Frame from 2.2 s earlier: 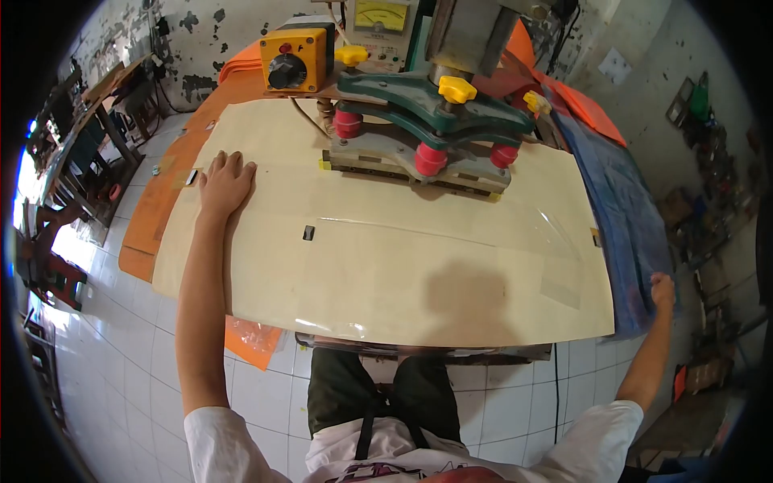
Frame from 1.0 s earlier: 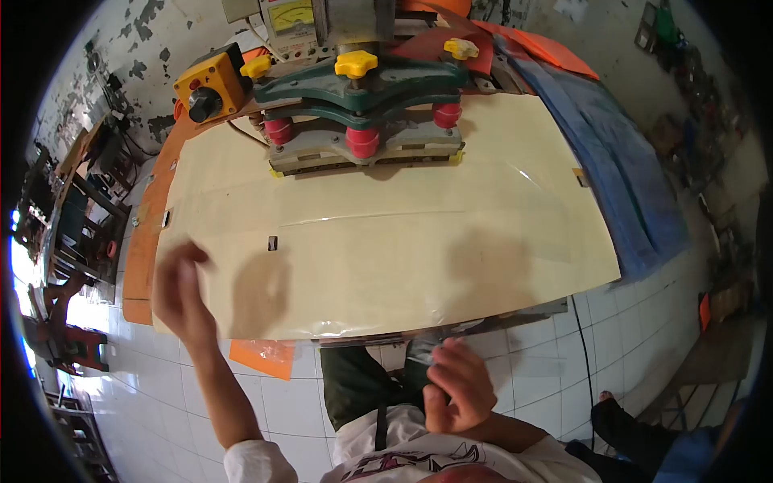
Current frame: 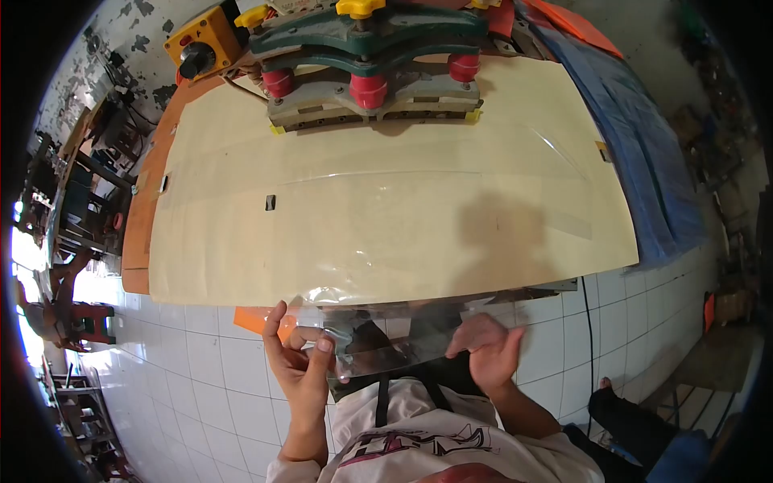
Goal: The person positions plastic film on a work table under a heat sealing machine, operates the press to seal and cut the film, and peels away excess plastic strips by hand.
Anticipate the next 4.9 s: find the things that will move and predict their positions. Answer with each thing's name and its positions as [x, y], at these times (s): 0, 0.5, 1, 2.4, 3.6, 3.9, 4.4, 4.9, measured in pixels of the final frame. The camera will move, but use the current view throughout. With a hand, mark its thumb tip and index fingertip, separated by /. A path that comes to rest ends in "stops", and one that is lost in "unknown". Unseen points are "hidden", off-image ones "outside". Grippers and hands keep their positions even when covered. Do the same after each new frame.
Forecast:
clear plastic film sheet: [393, 328] [404, 325] [399, 313] [357, 223] [356, 224] [356, 224] [361, 223] [363, 223]
left hand: [327, 338]/[280, 302] [292, 322]/[266, 296] [321, 332]/[283, 307] [258, 159]/[259, 153] [277, 168]/[280, 161] stops
right hand: [519, 329]/[474, 346] [521, 300]/[520, 299] [509, 298]/[512, 294] [413, 342]/[391, 278] [401, 310]/[374, 286] [398, 305]/[374, 285] [450, 219]/[438, 181] [450, 215]/[438, 179]

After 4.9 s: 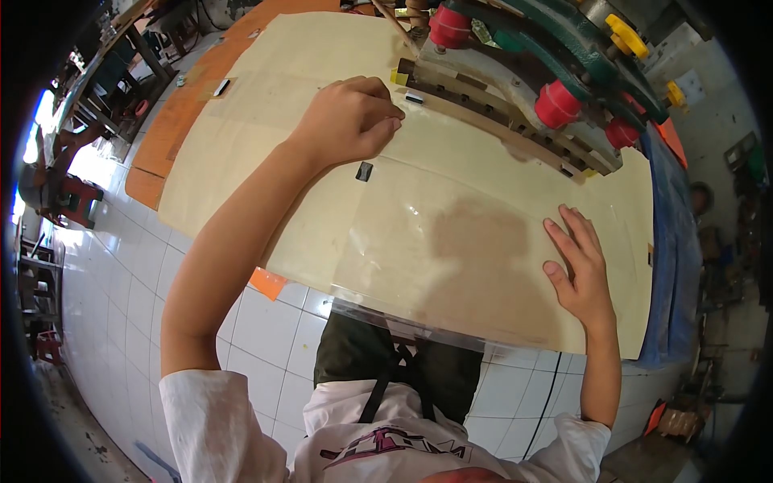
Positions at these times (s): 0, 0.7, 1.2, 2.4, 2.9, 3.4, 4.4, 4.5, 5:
left hand: [390, 124]/[395, 118] [396, 121]/[401, 117] [396, 118]/[404, 111] [402, 110]/[407, 106] [401, 114]/[405, 112] [256, 129]/[260, 128] [185, 140]/[203, 141] stops
right hand: [546, 263]/[550, 224] [555, 260]/[565, 227] [555, 261]/[568, 228] [565, 260]/[577, 226] [562, 262]/[576, 229] [641, 308]/[640, 310] [660, 321]/[647, 332] stops

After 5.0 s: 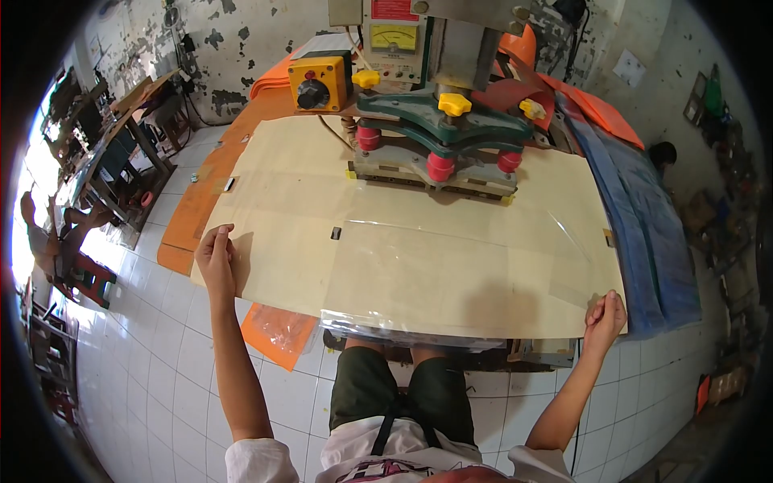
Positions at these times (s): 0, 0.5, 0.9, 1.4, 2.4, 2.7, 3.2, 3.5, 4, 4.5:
clear plastic film sheet: [420, 264] [420, 264] [420, 264] [420, 264] [420, 264] [420, 264] [420, 264] [426, 282] [422, 280] [418, 282]
thin clear plastic strip: hidden hidden hidden hidden [464, 254] [528, 294] hidden hidden hidden hidden
left hand: [222, 227]/[233, 229] [222, 227]/[233, 229] [221, 228]/[232, 229] [221, 230]/[230, 228] [227, 237]/[236, 236] [229, 239]/[238, 238] [237, 241]/[246, 240] [237, 243]/[245, 242] [318, 404]/[324, 400] [330, 455]/[339, 453]
right hand: [613, 290]/[604, 303] [614, 289]/[604, 301] [613, 289]/[604, 301] [599, 274]/[593, 286] [535, 296]/[527, 288] [610, 324]/[616, 318] [558, 265]/[571, 242] [496, 276]/[510, 246] [494, 278]/[509, 253] [494, 280]/[505, 265]

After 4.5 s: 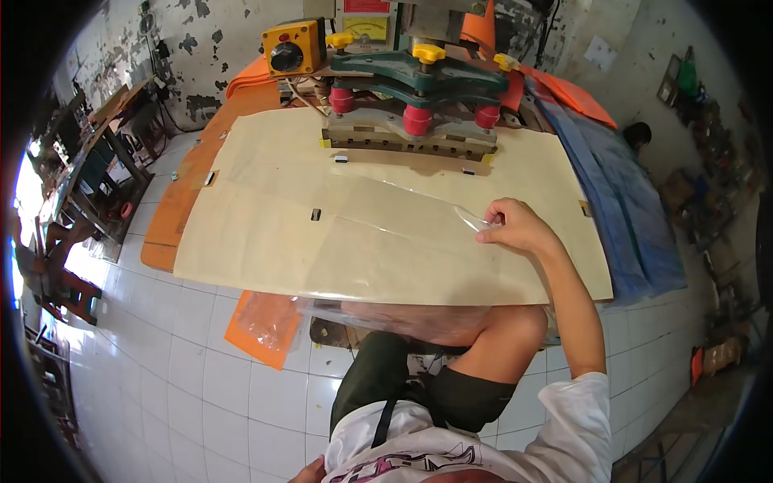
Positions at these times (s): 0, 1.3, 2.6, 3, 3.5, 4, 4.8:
clear plastic film sheet: [402, 256] [431, 179] [395, 180] [394, 176] [430, 184] [417, 206] [422, 204]
left hand: [327, 454]/[336, 451] [355, 94]/[345, 88] [278, 86]/[268, 83] [278, 82]/[266, 82] [367, 85]/[355, 77] [419, 109]/[403, 102] [420, 113]/[407, 99]
right hand: [481, 240]/[492, 225] [572, 107]/[568, 107] [530, 99]/[527, 89] [527, 97]/[533, 91] [552, 118]/[551, 104] [449, 101]/[453, 99] [448, 86]/[450, 97]

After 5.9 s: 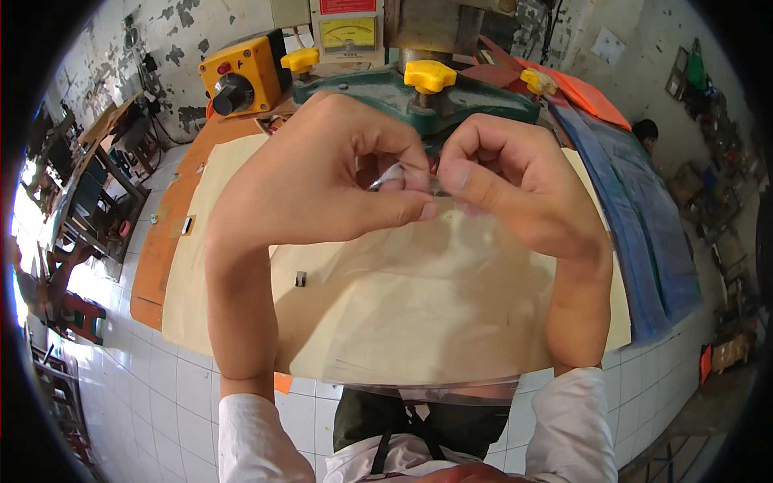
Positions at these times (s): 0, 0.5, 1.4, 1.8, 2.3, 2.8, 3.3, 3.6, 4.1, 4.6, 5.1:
clear plastic film sheet: [423, 284] [419, 281] [419, 282] [420, 282] [415, 282] [415, 276] [415, 270] [412, 270] [410, 268] [398, 264] [379, 254]
left hand: [425, 213]/[405, 196] [425, 210]/[407, 192] [425, 213]/[404, 191] [420, 208]/[397, 191] [411, 205]/[394, 187] [413, 199]/[401, 181] [397, 191]/[387, 178] [391, 185]/[379, 174] [379, 182]/[366, 168] [376, 157]/[365, 157] [282, 131]/[271, 137]
right hand: [447, 157]/[444, 183] [432, 165]/[443, 186] [439, 153]/[440, 178] [440, 161]/[435, 185] [441, 164]/[439, 188] [456, 166]/[443, 170] [481, 153]/[465, 153] [465, 186]/[457, 175] [458, 175]/[453, 171] [454, 176]/[454, 177] [471, 168]/[469, 172]

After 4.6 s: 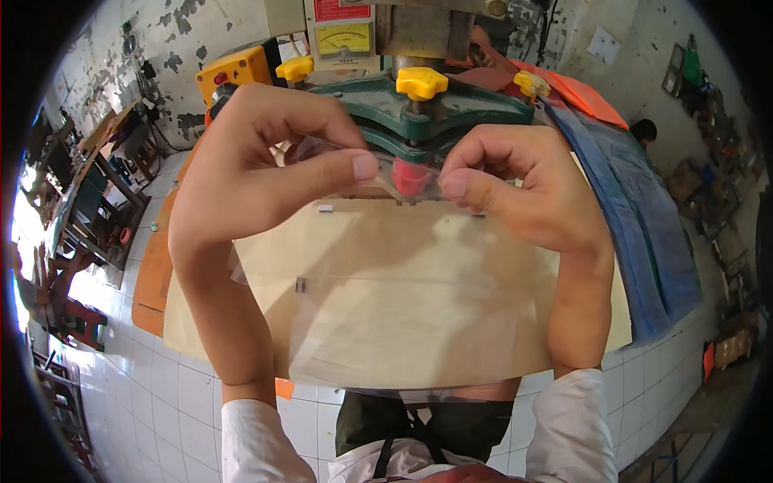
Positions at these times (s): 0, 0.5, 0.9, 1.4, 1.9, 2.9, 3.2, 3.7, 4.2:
clear plastic film sheet: [393, 272] [374, 262] [374, 253] [413, 259] [422, 273] [426, 272] [425, 271] [409, 266] [413, 259]
left hand: [369, 169]/[358, 168] [277, 146]/[268, 151] [252, 126]/[249, 132] [291, 167]/[294, 143] [399, 173]/[396, 179] [399, 170]/[394, 171] [412, 159]/[401, 168] [370, 153]/[349, 158] [329, 141]/[308, 147]
right hand: [446, 185]/[446, 185] [463, 176]/[461, 180] [507, 149]/[504, 159] [541, 152]/[534, 153] [509, 173]/[509, 165] [506, 161]/[506, 158] [501, 160]/[503, 161] [501, 166]/[505, 164] [555, 149]/[548, 154]

